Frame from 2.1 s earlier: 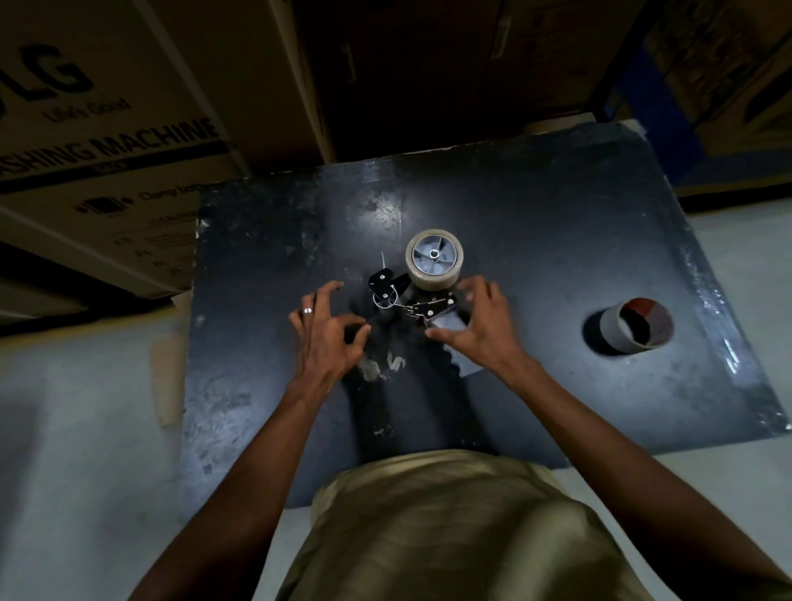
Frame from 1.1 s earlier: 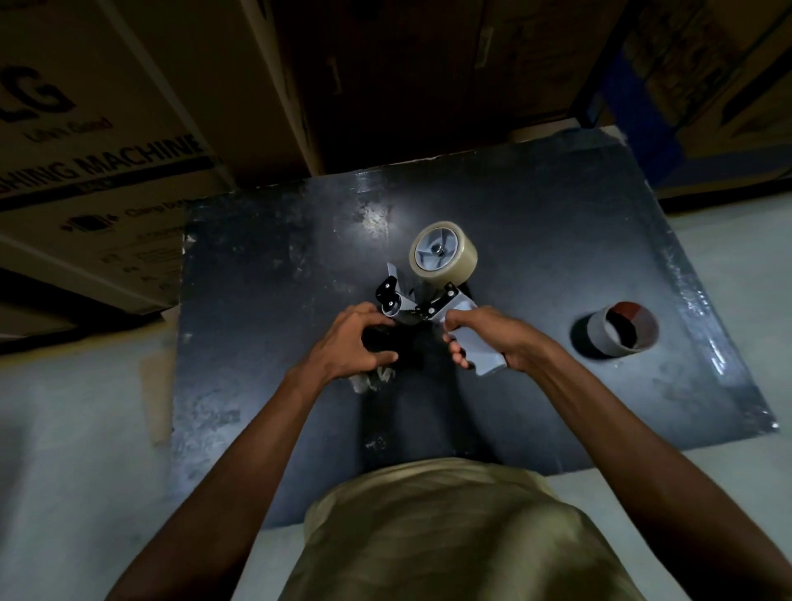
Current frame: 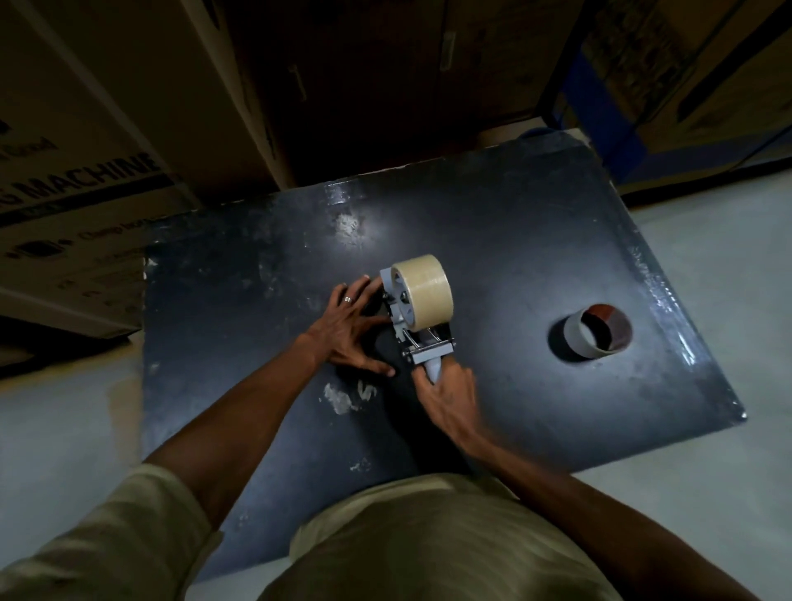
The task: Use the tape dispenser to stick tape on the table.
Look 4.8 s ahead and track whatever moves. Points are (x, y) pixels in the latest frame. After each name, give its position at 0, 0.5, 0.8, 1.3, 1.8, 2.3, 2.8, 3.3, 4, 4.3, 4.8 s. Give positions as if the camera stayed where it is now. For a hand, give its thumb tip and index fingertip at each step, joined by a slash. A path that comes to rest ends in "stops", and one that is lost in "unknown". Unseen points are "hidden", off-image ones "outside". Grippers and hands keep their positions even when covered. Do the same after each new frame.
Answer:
tape dispenser with tape roll: (421, 317) (420, 325) (422, 328) (426, 349) (443, 405) (441, 402) (441, 403) (458, 450) (477, 503) (480, 522) (492, 557)
left hand: (392, 371)/(395, 312) (392, 369)/(399, 306) (391, 370)/(398, 306) (392, 370)/(398, 300) (393, 374)/(409, 301) (409, 406)/(411, 349) (395, 390)/(403, 367) (398, 413)/(419, 374) (421, 534)/(428, 454) (423, 546)/(427, 460) (420, 539)/(427, 457)
right hand: (420, 363)/(433, 374) (422, 372)/(435, 383) (420, 375)/(434, 387) (426, 399)/(438, 409) (443, 464)/(457, 479) (442, 460)/(453, 470) (442, 467)/(453, 471) (455, 512)/(466, 522) (481, 572)/(476, 578) (480, 580)/(481, 599) outside

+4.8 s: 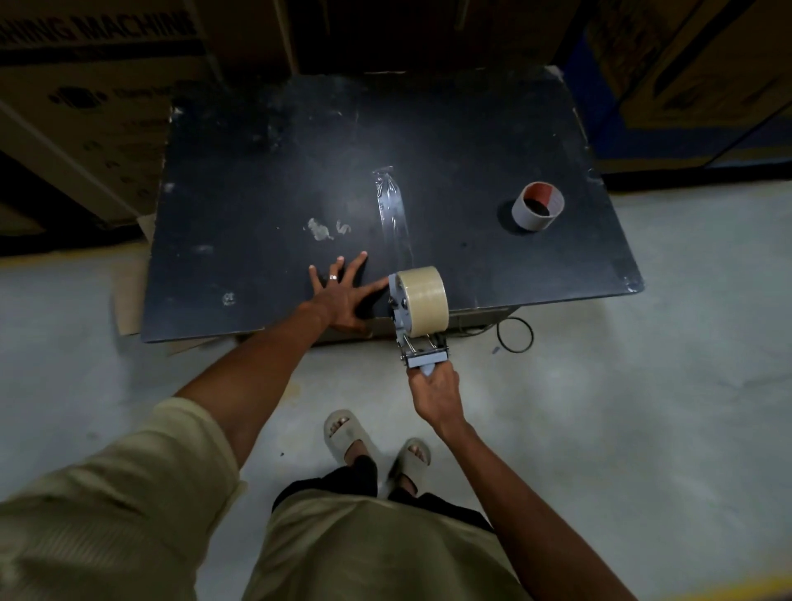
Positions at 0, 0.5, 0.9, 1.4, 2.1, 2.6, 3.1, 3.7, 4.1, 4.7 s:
tape dispenser with tape roll: (420, 320) (421, 342) (415, 347) (442, 375) (435, 351) (426, 309) (407, 275) (399, 259) (398, 252) (384, 238)
left hand: (368, 336)/(385, 278) (377, 336)/(391, 276) (377, 335)/(391, 277) (374, 342)/(391, 276) (365, 339)/(367, 278) (361, 316)/(359, 275) (342, 272)/(343, 253) (339, 261)/(332, 231) (327, 255)/(323, 249) (310, 242)/(306, 240)
right hand: (415, 370)/(416, 379) (417, 394)/(416, 399) (423, 396)/(426, 399) (446, 427)/(453, 438) (424, 398)/(434, 406) (407, 349)/(408, 352) (389, 310)/(387, 314) (384, 296)/(381, 300) (386, 286)/(383, 292) (382, 267)/(383, 273)

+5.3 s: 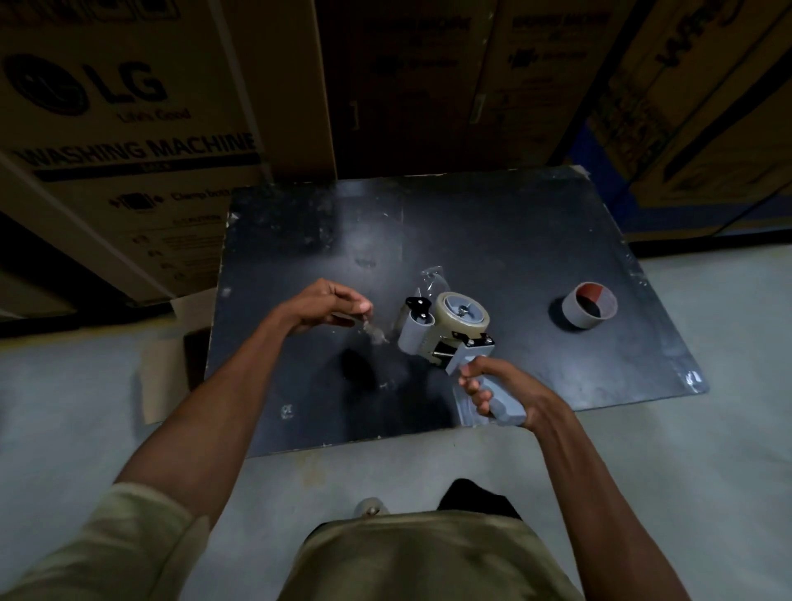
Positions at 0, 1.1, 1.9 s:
tape dispenser with tape roll: (455, 343) (481, 269) (496, 262)
left hand: (372, 312)/(371, 312) (418, 256)/(422, 255) (390, 258)/(393, 250)
right hand: (458, 373)/(462, 381) (499, 299)/(495, 309) (510, 296)/(509, 303)

